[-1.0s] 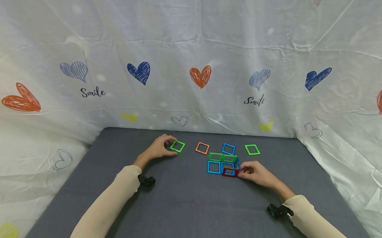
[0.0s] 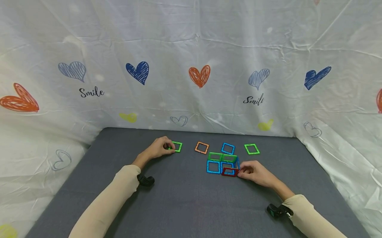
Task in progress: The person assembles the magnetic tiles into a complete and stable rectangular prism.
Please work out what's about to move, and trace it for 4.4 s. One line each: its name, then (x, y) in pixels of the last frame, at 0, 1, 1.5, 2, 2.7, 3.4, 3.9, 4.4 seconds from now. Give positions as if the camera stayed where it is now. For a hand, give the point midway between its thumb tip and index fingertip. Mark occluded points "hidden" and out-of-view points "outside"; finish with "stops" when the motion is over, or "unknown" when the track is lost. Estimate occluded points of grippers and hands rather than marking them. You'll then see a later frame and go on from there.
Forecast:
green square magnetic tile: (175, 147) (169, 149) (175, 154) (180, 158) (187, 164) (205, 171) (212, 173) (214, 171)
left hand: (173, 152) (168, 149) (173, 153) (177, 156) (186, 162) (204, 168) (212, 170) (215, 169)

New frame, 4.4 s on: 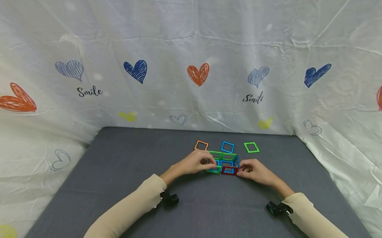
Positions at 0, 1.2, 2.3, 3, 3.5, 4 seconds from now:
left hand: (214, 168) (207, 168) (208, 168) (196, 165) (193, 157) (198, 149)

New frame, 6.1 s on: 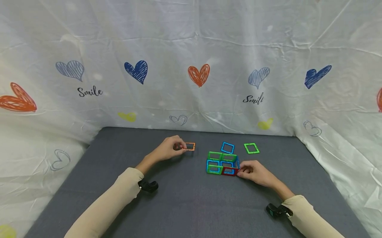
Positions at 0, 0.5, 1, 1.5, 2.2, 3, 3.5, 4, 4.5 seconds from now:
orange and dark blue square magnetic tile: (189, 147) (185, 150) (186, 156) (189, 163) (194, 160) (200, 160) (203, 161) (206, 162) (207, 163)
left hand: (185, 150) (181, 151) (182, 154) (185, 161) (190, 159) (197, 159) (199, 160) (204, 161) (207, 161)

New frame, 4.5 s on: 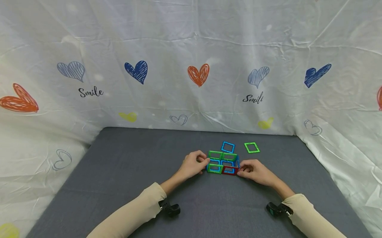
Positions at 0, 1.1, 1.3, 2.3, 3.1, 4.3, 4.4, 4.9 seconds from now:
left hand: (208, 160) (208, 161) (208, 161) (209, 163) (206, 166) stops
right hand: (237, 174) (237, 173) (237, 174) (237, 174) (237, 172) (256, 152) (256, 152) (254, 150)

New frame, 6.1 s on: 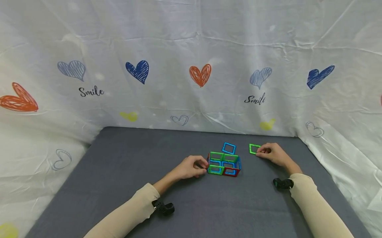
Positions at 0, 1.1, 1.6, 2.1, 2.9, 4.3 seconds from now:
green square magnetic tile: (255, 149) (245, 151) (238, 155) (233, 161) stops
right hand: (256, 155) (246, 157) (239, 162) (233, 167) (239, 160) (236, 152)

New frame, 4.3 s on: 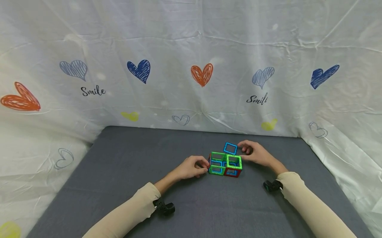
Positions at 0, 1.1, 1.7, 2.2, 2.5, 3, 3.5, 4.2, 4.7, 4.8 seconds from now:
light blue square magnetic tile: (230, 149) (230, 149) (231, 149) (234, 147) (238, 145) (246, 143) (243, 145) (228, 154) (220, 157) (219, 157)
right hand: (238, 152) (231, 152) (233, 154) (235, 153) (239, 151) (247, 150) (246, 153) (230, 162) (221, 164) (220, 164)

